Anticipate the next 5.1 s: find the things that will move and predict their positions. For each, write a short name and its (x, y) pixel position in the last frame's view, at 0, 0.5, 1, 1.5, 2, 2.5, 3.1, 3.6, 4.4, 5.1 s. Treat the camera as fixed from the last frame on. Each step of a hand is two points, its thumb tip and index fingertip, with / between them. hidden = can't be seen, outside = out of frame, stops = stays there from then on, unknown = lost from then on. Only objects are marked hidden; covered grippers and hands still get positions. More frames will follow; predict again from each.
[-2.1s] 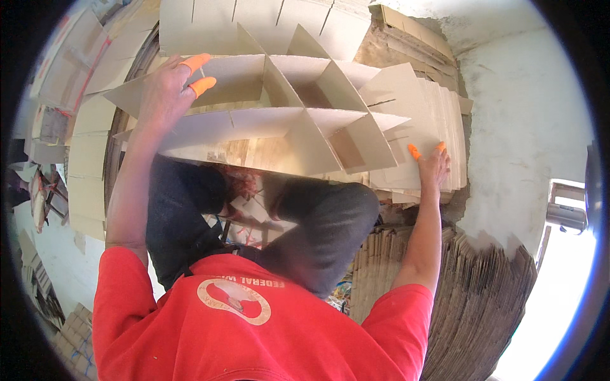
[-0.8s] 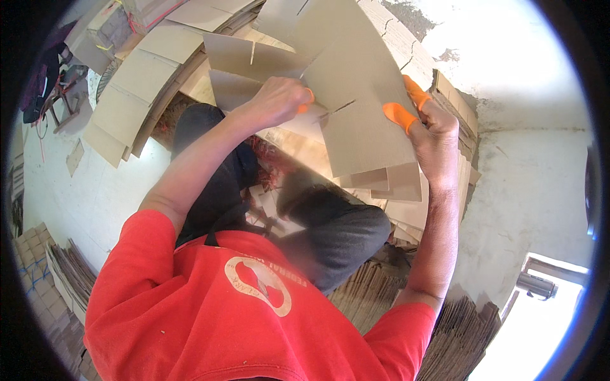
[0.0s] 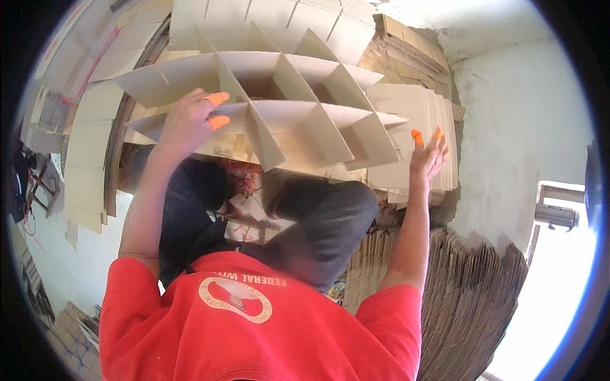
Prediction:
cardboard divider grid: (262, 100) (267, 102) (246, 103) (172, 104) (143, 108) (154, 107) (222, 94) (213, 96) (84, 106) (100, 89)
short two-slot cardboard sheet: (248, 103) (244, 102) (248, 104) (271, 162) (267, 154) (269, 145) (205, 53) hidden hidden hidden
short two-slot cardboard sheet: (398, 129) (420, 124) (467, 103) (225, 54) (196, 78) (188, 86) (196, 98) hidden hidden hidden
left hand: (222, 119)/(224, 96) (210, 115)/(212, 92) (170, 111)/(163, 84) (169, 118)/(166, 107) (172, 114)/(170, 105) (175, 107)/(174, 98) (174, 111)/(173, 96) (209, 83)/(219, 49) (96, 125)/(92, 118) (191, 70)/(183, 63)
right hand: (418, 136)/(434, 129) (437, 151)/(442, 161) (474, 138)/(479, 136) (283, 55)/(302, 6) (206, 67)/(207, 47) (195, 80)/(207, 76) (199, 98)/(202, 94) (277, 101)/(281, 92) (417, 146)/(432, 133) (415, 145)/(436, 143)

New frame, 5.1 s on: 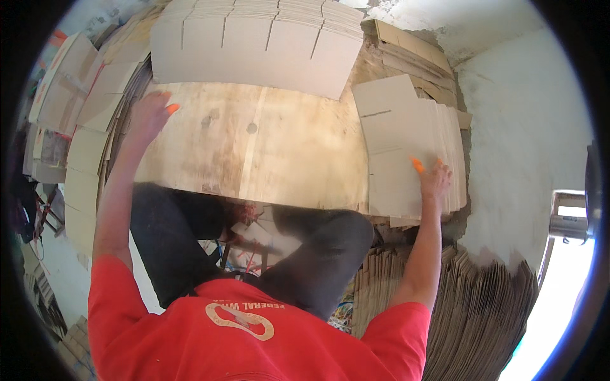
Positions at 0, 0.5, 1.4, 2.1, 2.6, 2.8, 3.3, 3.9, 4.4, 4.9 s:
short two-slot cardboard sheet: (396, 143) (437, 84) (377, 51) (341, 72) (342, 69) (363, 66) (368, 65) (370, 64) (353, 76) (352, 88)
long four-slot cardboard strip: (250, 55) (254, 53) (237, 73) (239, 94) (255, 110) (252, 120) (263, 144) (261, 150) (259, 151) (259, 158)
long four-slot cardboard strip: hidden hidden (228, 38) (228, 38) (228, 38) (228, 38) (247, 53) (236, 44) (234, 54) (216, 63)
left hand: (174, 106)/(165, 100) (278, 35)/(285, 17) (290, 69)/(288, 65) (305, 99)/(302, 101) (311, 119)/(306, 104) (296, 49)/(297, 28) (280, 27)/(289, 20) (282, 26)/(292, 24) (278, 51)/(281, 45) (291, 55)/(291, 57)
right hand: (420, 164)/(443, 159) (450, 149)/(460, 147) (399, 122)/(415, 104) (354, 136)/(366, 113) (357, 132)/(372, 101) (359, 128)/(381, 97) (360, 127)/(388, 98) (365, 135)/(386, 104) (359, 140)/(376, 102) (365, 161)/(372, 118)

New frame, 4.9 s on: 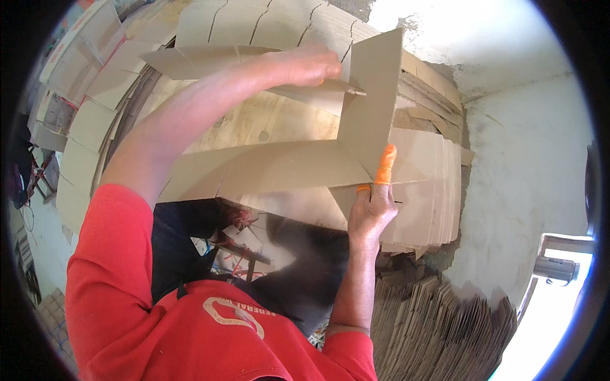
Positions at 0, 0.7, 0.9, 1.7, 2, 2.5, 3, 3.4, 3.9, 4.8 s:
short two-slot cardboard sheet: (370, 114) (349, 162) (352, 167) (355, 170) (349, 167) (357, 202) (362, 229) (361, 221) (356, 222) (362, 173)
long four-slot cardboard strip: (267, 167) (264, 162) (264, 167) (262, 172) (260, 174) (251, 176) (226, 174) (227, 166) (239, 175) (266, 193)
long four-slot cardboard strip: (262, 69) (274, 155) (273, 152) (246, 163) (226, 166) (187, 164) (200, 157) (193, 148) (190, 157) (255, 178)
short two-slot cardboard sheet: (415, 189) (415, 189) (404, 184) (447, 184) (454, 158) (346, 161) (333, 158) (315, 151) (312, 154) (312, 173)
left hand: (317, 71)/(317, 73) (283, 104)/(289, 79) (250, 136)/(257, 103) (243, 156)/(246, 136) (254, 161)/(257, 146) (254, 165)/(255, 153) (256, 97)/(259, 87) (257, 95)/(257, 88) (267, 142)/(267, 135) (295, 187)/(320, 143)
right hand: (372, 187)/(387, 148) (408, 187)/(422, 175) (414, 209)/(440, 210) (467, 211)/(467, 213) (493, 196)/(509, 182) (401, 177)/(420, 140) (380, 160)/(389, 130) (348, 154)/(349, 128) (345, 144)/(341, 129) (407, 213)/(434, 205)

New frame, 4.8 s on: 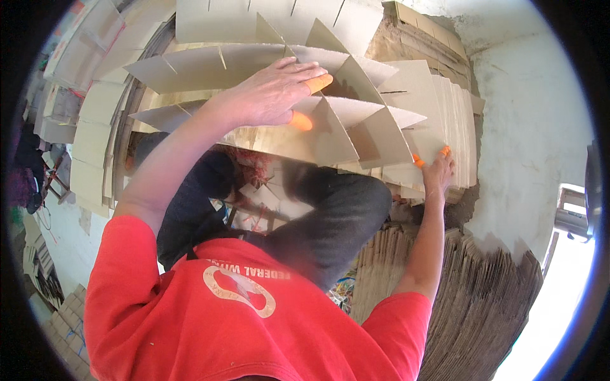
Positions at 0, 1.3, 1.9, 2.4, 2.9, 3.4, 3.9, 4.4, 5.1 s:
short two-slot cardboard sheet: (370, 100) (368, 153) (370, 149) (340, 60) (352, 79) (365, 93) (371, 97) (375, 143) (328, 146)
long four-slot cardboard strip: (276, 129) (232, 115) (232, 115) (231, 114) (242, 109) (270, 106) (281, 108) (219, 108) (193, 118)
long four-slot cardboard strip: (257, 62) (198, 63) (195, 62) (198, 60) (210, 57) (261, 61) (263, 62) (205, 63) (158, 65)
short two-slot cardboard sheet: (319, 100) (329, 148) (325, 146) (322, 148) (294, 67) (313, 91) (316, 94) (311, 100) (311, 127)
short two-slot cardboard sheet: (412, 110) (301, 39) (298, 35) (279, 63) (277, 93) (263, 98) (254, 92) (269, 93) (300, 136)
short two-slot cardboard sheet: hidden hidden hidden hidden (412, 122) (412, 122) (423, 122) outside (135, 81)
left hand: (305, 120)/(325, 75) (240, 97)/(241, 90) (241, 92)/(233, 91) (242, 93)/(246, 84) (236, 88)/(243, 82) (239, 114)/(253, 69) (225, 99)/(229, 58) (178, 97)/(176, 80) (186, 91)/(184, 85)
right hand: (423, 157)/(449, 148) (369, 87)/(362, 34) (347, 73)/(351, 23) (320, 100)/(299, 63) (281, 119)/(273, 107) (438, 123)/(452, 120) (439, 152)/(450, 159) (453, 64)/(482, 24) (232, 44)/(221, 21)

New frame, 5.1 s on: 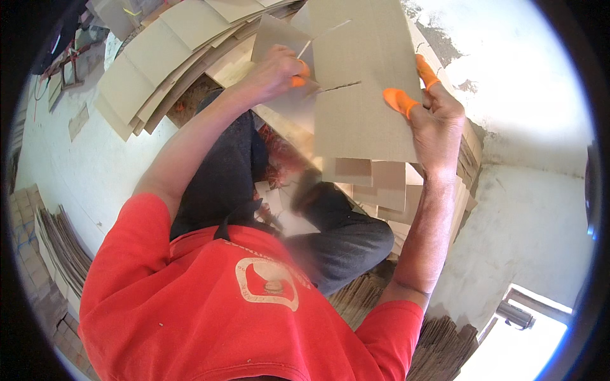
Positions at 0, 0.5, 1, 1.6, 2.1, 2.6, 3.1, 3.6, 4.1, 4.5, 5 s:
short two-slot cardboard sheet: (391, 195) (415, 130) (416, 151) hidden hidden hidden hidden hidden hidden hidden hidden
long four-slot cardboard strip: (297, 110) (280, 103) (335, 131) (334, 111) (353, 108) (358, 99) outside (208, 7) stops
long four-slot cardboard strip: (295, 40) (283, 31) (337, 65) hidden hidden hidden hidden hidden hidden hidden hidden
short two-slot cardboard sheet: (386, 176) (371, 190) (391, 124) hidden hidden hidden hidden hidden hidden hidden hidden
short two-slot cardboard sheet: (348, 170) (349, 159) (355, 87) hidden hidden hidden hidden hidden hidden hidden hidden
short two-slot cardboard sheet: (364, 76) (322, 69) (310, 88) hidden hidden hidden hidden hidden hidden hidden hidden
short two-slot cardboard sheet: hidden hidden hidden (465, 180) (465, 180) (465, 180) (450, 193) (510, 140) (477, 136) stops
long four-slot cardboard strip: hidden hidden hidden hidden hidden hidden (364, 61) (364, 61) (367, 65) (363, 67) (353, 75)
left hand: (302, 82)/(305, 76) (307, 80)/(308, 74) (302, 82)/(309, 72) (331, 72)/(357, 54) (290, 67)/(307, 63) (262, 68)/(283, 52) (172, 30)/(176, 10) (361, 62)/(369, 45) (404, 65)/(415, 63) (404, 78)/(409, 81) (405, 101)/(406, 100)
right hand: (401, 101)/(403, 77) (344, 85)/(355, 66) (323, 114)/(327, 93) (369, 149)/(380, 135) (415, 170)/(454, 170) (418, 185)/(443, 191) (437, 224)/(449, 230) (464, 193)/(474, 191) (455, 177)/(467, 179) (451, 173)/(469, 175) (447, 176)/(463, 174)

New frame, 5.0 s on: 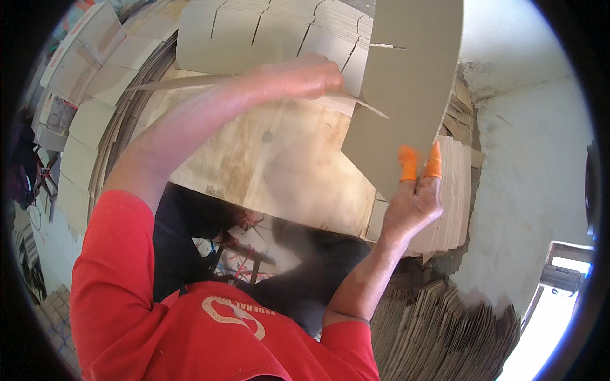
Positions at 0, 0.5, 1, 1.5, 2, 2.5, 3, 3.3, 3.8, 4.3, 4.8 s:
short two-slot cardboard sheet: (405, 90) (373, 114) (393, 93) (401, 86) (394, 95) (404, 110) (377, 165) (366, 185) (356, 161) (360, 168) (359, 168)
long four-slot cardboard strip: (257, 84) (264, 123) (271, 133) (280, 144) (272, 161) (271, 173) (266, 177) (270, 167) (270, 172) (265, 173) (266, 177)
long four-slot cardboard strip: (272, 43) (272, 43) (272, 43) (279, 57) (264, 55) (259, 62) (273, 86) (278, 123) (276, 134) (267, 135) (258, 133)
short two-slot cardboard sheet: hidden (419, 193) (419, 193) (419, 193) (419, 193) (419, 193) (419, 193) (419, 193) (410, 185) (419, 184) (473, 174)
left hand: (316, 84)/(315, 83) (319, 124)/(318, 124) (331, 74)/(337, 47) (314, 36)/(323, 28) (311, 49)/(314, 53) (318, 62)/(320, 64) (329, 94)/(327, 85) (301, 111)/(313, 95) (226, 154)/(235, 120) (234, 156)/(241, 129) (248, 163)/(252, 131)
right hand: (409, 161)/(434, 147) (379, 162)/(409, 143) (372, 157)/(401, 137) (375, 160)/(410, 142) (379, 164)/(413, 144) (382, 182)/(411, 155) (377, 194)/(385, 153) (372, 186)/(370, 158) (420, 215)/(449, 218) (444, 220)/(447, 218) (492, 223)/(488, 223)

